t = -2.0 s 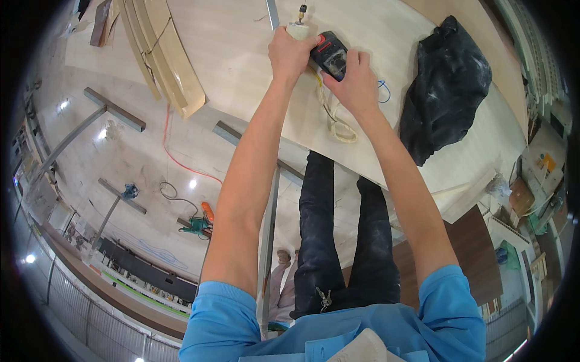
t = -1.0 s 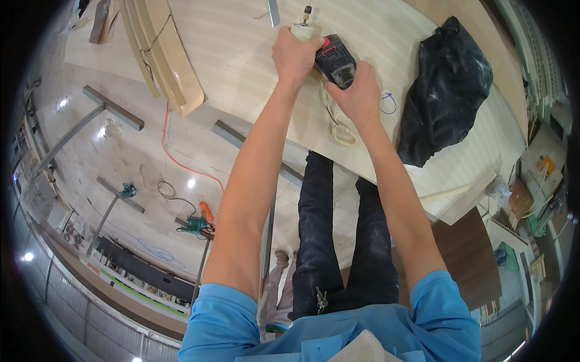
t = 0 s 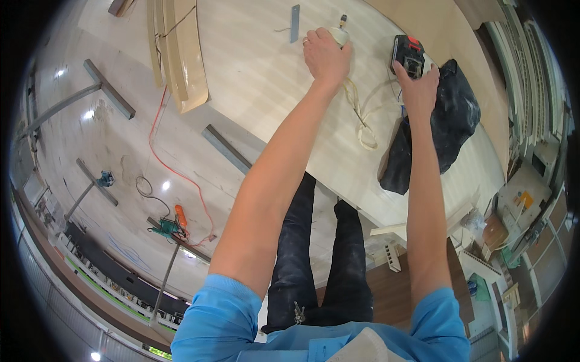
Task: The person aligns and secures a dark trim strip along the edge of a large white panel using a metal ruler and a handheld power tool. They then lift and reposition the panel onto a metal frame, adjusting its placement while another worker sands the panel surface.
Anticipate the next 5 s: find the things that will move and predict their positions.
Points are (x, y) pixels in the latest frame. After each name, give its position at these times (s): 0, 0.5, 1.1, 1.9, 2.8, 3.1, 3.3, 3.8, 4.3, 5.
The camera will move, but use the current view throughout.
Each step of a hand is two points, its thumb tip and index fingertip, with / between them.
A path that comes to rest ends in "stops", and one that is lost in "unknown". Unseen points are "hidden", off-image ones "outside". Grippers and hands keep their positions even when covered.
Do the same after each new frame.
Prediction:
left hand: (349, 46)/(325, 38) (343, 73)/(315, 57) (338, 274)/(331, 270) (132, 316)/(136, 319) (40, 217)/(47, 228) (29, 197)/(34, 209) (23, 182)/(28, 195) unknown
right hand: (397, 67)/(430, 71) (366, 196)/(380, 180) (391, 210)/(395, 201) (225, 165)/(235, 149) unknown

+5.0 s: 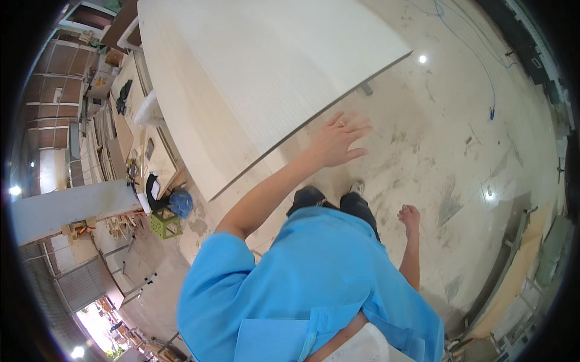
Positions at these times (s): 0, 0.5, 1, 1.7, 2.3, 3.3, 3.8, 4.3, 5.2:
large white ribbed door panel: (231, 50) (231, 50) (231, 50) (211, 32) (229, 56) (249, 69) (265, 51) (226, 34) (210, 26)
left hand: (358, 133)/(353, 104) (418, 115)/(419, 97) (227, 208)/(235, 197) (211, 177)/(221, 182) (205, 179)/(220, 181) (207, 192)/(225, 187) (301, 234)/(307, 228) (285, 218)/(288, 211) (209, 172)/(219, 172)
right hand: (404, 206)/(402, 207) (423, 194)/(420, 195) (414, 69)/(407, 72) (424, 52)/(421, 57) (427, 47)/(422, 54) (421, 40)/(424, 44) (426, 41)/(428, 45) (425, 51)/(420, 59) (422, 52)/(417, 61)

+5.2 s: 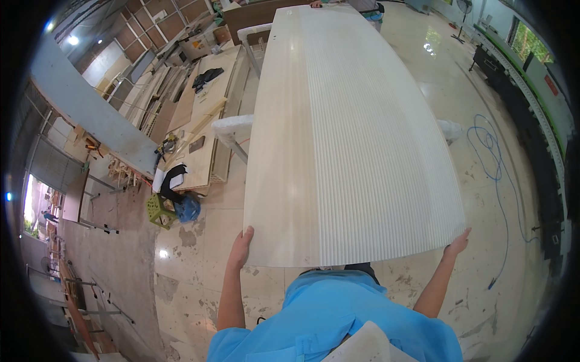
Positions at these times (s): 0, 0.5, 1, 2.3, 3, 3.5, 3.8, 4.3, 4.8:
large white ribbed door panel: (337, 104) (336, 108) (341, 122) (346, 116) (348, 125) (347, 129) (361, 140) (342, 162) (325, 174)
left hand: (250, 227)/(255, 228) (247, 227)/(254, 228) (241, 226)/(249, 225) (230, 225)/(237, 224) (229, 224)/(235, 223) (231, 223)/(238, 220) (230, 222)/(242, 220) (238, 215)/(246, 213) (253, 215)/(264, 215)
right hand: (470, 227)/(461, 230) (469, 226)/(461, 230) (467, 226)/(459, 232) (446, 211)/(462, 210) (465, 222)/(480, 221) (470, 240)/(468, 244) (472, 233)/(460, 227) (431, 235)/(426, 233) (382, 240)/(386, 249)

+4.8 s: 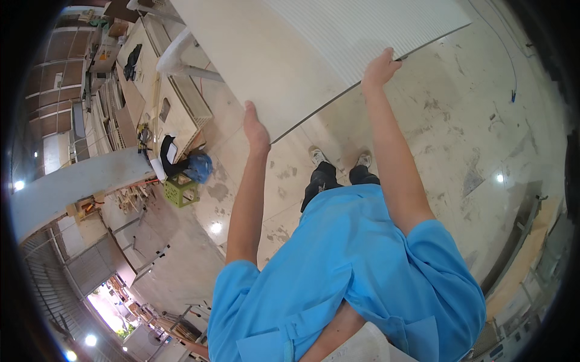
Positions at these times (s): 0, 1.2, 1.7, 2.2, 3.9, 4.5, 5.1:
large white ribbed door panel: (290, 18) outside outside outside outside outside outside
left hand: (248, 103)/(260, 99) (262, 108)/(278, 106) (266, 112)/(239, 104) (250, 100)/(228, 104) (271, 109)/(273, 119) (267, 108)/(270, 116) (261, 107)/(269, 111)
right hand: (390, 50)/(400, 63) (285, 132)/(291, 121) (331, 6)/outside (233, 101)/(220, 91) (453, 14)/(475, 23) (455, 15)/(474, 27) (454, 17)/(472, 28)

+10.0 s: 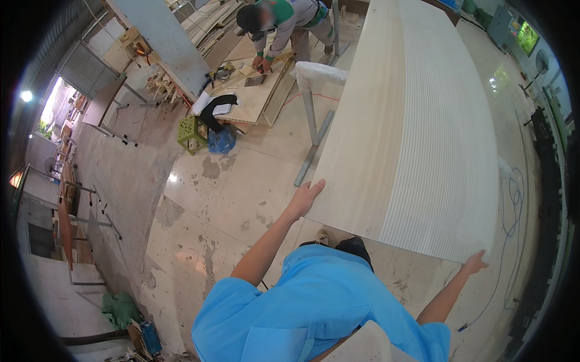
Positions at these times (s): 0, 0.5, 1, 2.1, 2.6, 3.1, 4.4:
left hand: (322, 181)/(315, 185) (322, 182)/(317, 186) (322, 181)/(321, 186) (322, 181)/(319, 188) (322, 182)/(321, 188) (322, 182)/(320, 187) (330, 266)/(326, 264)
right hand: (484, 249)/(487, 265) (484, 249)/(487, 265) (484, 249)/(487, 266) (484, 249)/(487, 266) (484, 250)/(487, 266) (484, 250)/(487, 266) (473, 237)/(483, 234)

